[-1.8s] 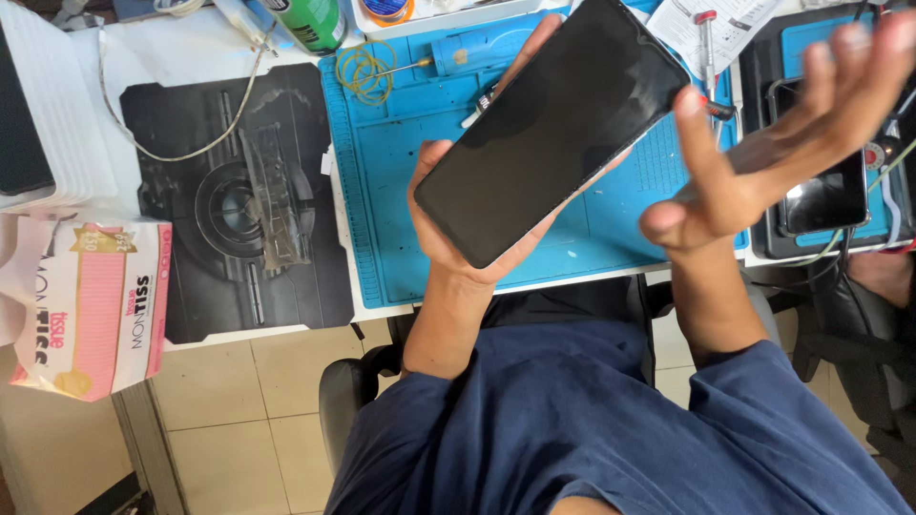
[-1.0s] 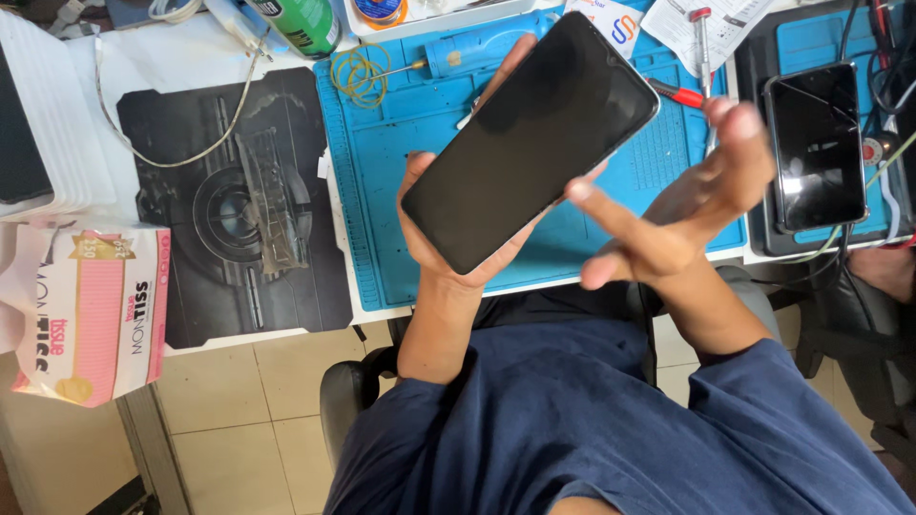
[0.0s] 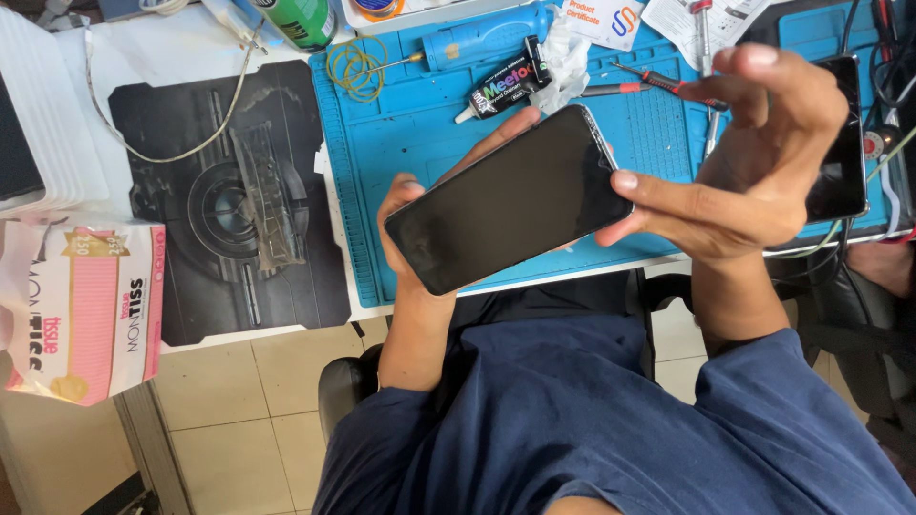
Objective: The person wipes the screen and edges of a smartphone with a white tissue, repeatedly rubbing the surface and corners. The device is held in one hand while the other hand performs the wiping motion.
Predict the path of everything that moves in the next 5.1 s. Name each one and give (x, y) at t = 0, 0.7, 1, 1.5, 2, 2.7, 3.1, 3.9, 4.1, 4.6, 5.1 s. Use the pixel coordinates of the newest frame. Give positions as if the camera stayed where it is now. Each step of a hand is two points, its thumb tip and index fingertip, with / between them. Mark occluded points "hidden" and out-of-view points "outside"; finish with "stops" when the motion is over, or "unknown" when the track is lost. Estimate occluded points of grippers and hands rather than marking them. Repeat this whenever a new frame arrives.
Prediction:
black smartphone: (508, 199) (510, 212) (508, 214) (503, 209) (507, 181) (500, 149) (478, 132) (426, 200) (430, 225) (470, 228) (502, 212)
small square black fan module: hidden hidden hidden hidden hidden hidden (533, 159) (533, 159) (533, 159) (532, 180) (616, 149)
left hand: (409, 185)/(531, 129) (414, 195)/(531, 144) (412, 196)/(533, 144) (410, 196)/(524, 138) (404, 186)/(518, 98) (407, 187)/(473, 78) (394, 171)/(456, 119) (364, 260)/(338, 188) (398, 248)/(350, 188) (449, 275)/(398, 206) (474, 271)/(414, 197)
right hand: (593, 229)/(622, 168) (594, 238)/(628, 205) (591, 257)/(618, 198) (594, 241)/(613, 190) (603, 181)/(716, 129) (564, 196)/(606, 158) (508, 300)/(534, 277) (465, 267)/(480, 149) (488, 273)/(450, 183) (523, 217)/(503, 150) (606, 186)/(610, 72)

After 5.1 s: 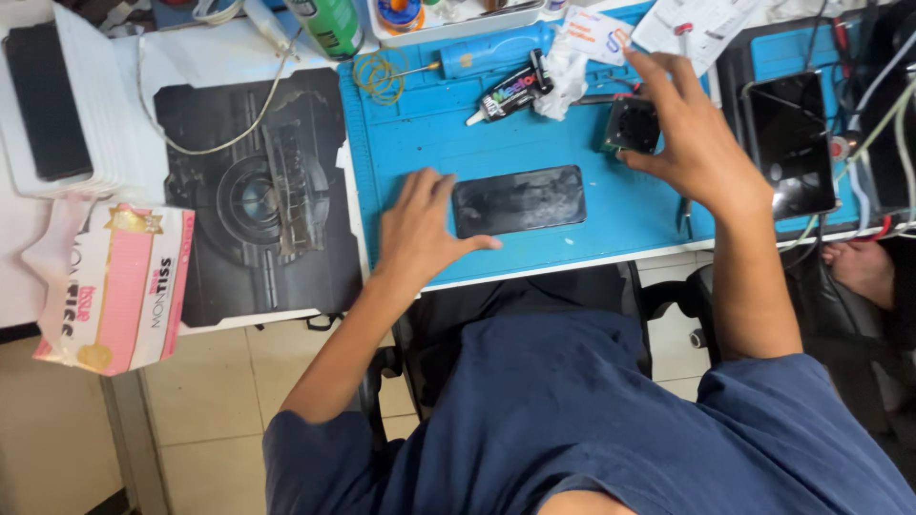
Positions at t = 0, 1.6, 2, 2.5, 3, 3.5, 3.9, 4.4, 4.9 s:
white tissue sheet: hidden (70, 146) (576, 70) (583, 53) (580, 52) (594, 36) outside outside (595, 43)
small square black fan module: (633, 126) (657, 97) stops
left hand: (496, 245)/(444, 174) (63, 139)/(30, 120) (568, 7)/outside (578, 0)/outside outside (546, 2)/outside outside (622, 19)/outside (569, 9)/outside
right hand: (621, 165)/(629, 55) (606, 59)/(598, 53) (613, 70)/(624, 81) (650, 61)/(670, 74) (619, 82)/outside outside outside (706, 20)/outside (637, 32)/outside

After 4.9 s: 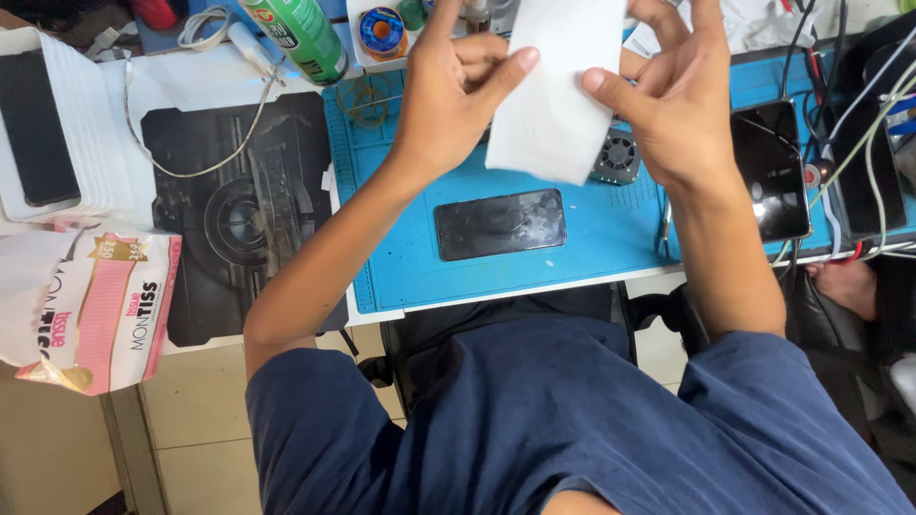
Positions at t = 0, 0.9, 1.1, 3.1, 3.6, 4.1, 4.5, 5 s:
white tissue sheet: (555, 89) (574, 111) (581, 90) hidden hidden outside stops
left hand: (527, 59)/outside (543, 108)/(537, 50) (544, 106)/(532, 72) (521, 231)/(519, 164) (516, 247)/(515, 190) (522, 251)/(517, 189) stops
right hand: (595, 79)/outside (608, 99)/(641, 21) (612, 96)/outside unknown

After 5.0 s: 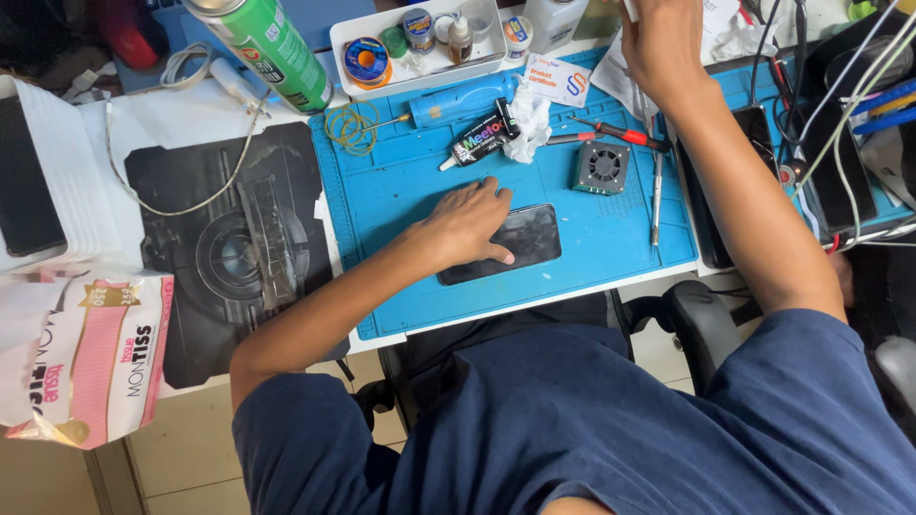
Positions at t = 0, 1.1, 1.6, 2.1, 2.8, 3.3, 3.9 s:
black smartphone: (498, 243) (498, 243) (498, 243) (510, 193) (477, 149) (469, 171) (468, 188)
white tissue sheet: (630, 10) (631, 11) (635, 14) (691, 20) (668, 87) (569, 139) (555, 238)
left hand: (507, 265)/(498, 205) (507, 266)/(498, 206) (509, 269)/(499, 219) (527, 212)/(540, 143) (514, 155)/(491, 91) (505, 157)/(484, 81) (513, 169)/(485, 68)
right hand: (636, 22)/(624, 4) (643, 21)/(633, 6) (643, 19)/(639, 10) outside (626, 79)/(635, 42) (546, 155)/(537, 121) (555, 222)/(538, 210)

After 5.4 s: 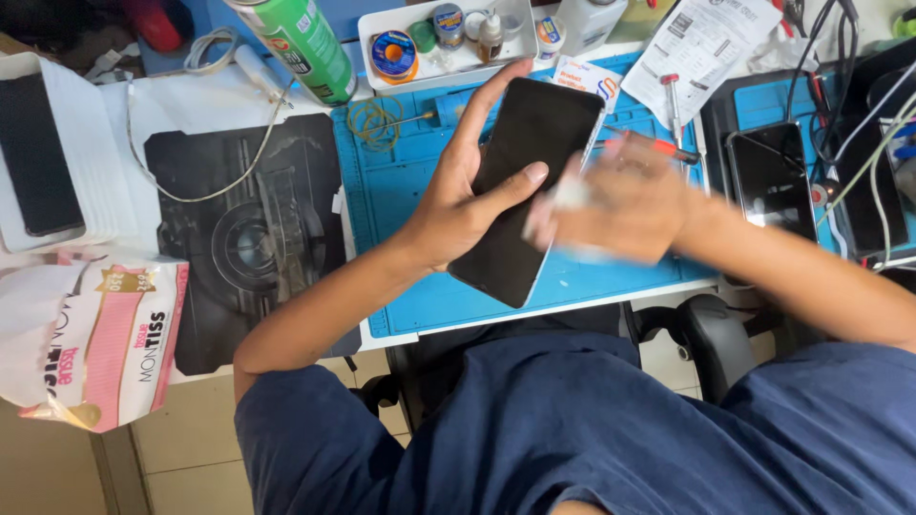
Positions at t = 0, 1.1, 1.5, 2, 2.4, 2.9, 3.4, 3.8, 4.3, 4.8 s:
black smartphone: (527, 192) (527, 188) (524, 194) (526, 195) (527, 197) (520, 188) (517, 182) (517, 186) (512, 170) (515, 175)
white tissue sheet: (575, 203) (612, 129) (613, 124) (615, 116) (625, 121) (591, 179) (553, 268) (607, 122) (567, 237) (582, 205)
left hand: (543, 173)/(523, 66) (540, 174)/(494, 74) (541, 179)/(497, 81) (544, 183)/(503, 80) (544, 184)/(503, 82) (536, 172)/(492, 77) (534, 160)/(489, 61) (535, 168)/(495, 70) (530, 154)/(487, 64) (533, 157)/(495, 63)
right hand: (551, 199)/(538, 199) (589, 123)/(616, 91) (603, 117)/(608, 99) (601, 123)/(615, 109) (602, 123)/(610, 118) (591, 178)/(573, 170) (553, 267)/(551, 265) (607, 132)/(588, 130) (569, 229)/(556, 218) (567, 216)/(554, 203)

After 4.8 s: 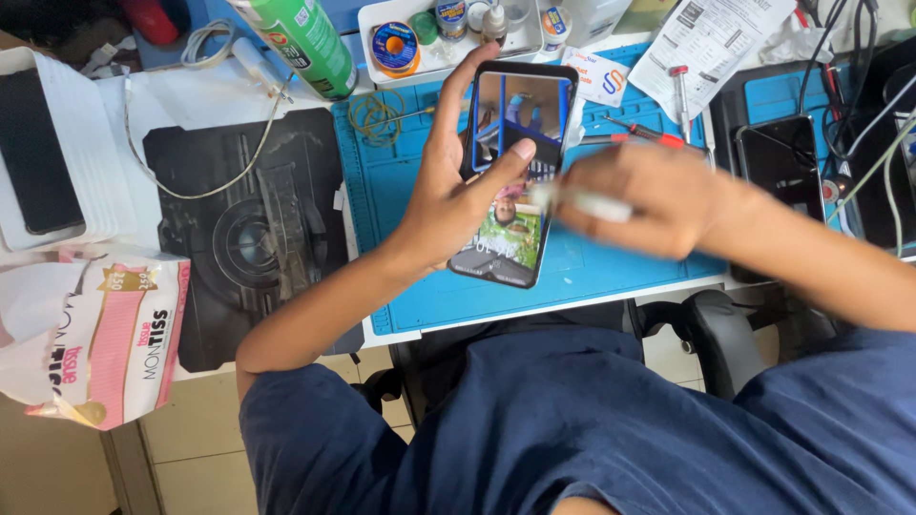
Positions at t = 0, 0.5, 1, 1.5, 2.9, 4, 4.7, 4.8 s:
black smartphone: (514, 173) (516, 178) (521, 180) (520, 183) (498, 159) (492, 139) stops
white tissue sheet: (584, 203) (624, 101) (588, 208) (614, 134) (570, 176) (569, 190) (566, 198) (563, 203)
left hand: (533, 154)/(492, 56) (535, 162)/(494, 58) (536, 166)/(490, 60) (533, 169)/(489, 60) (511, 133)/(466, 42) (505, 111)/(461, 27) stops
right hand: (569, 215)/(555, 202) (613, 132)/(603, 113) (591, 204)/(577, 200) (605, 156)/(587, 146) (566, 204)/(549, 194) (562, 199)/(543, 184) (560, 203)/(545, 193) (561, 203)/(546, 193)

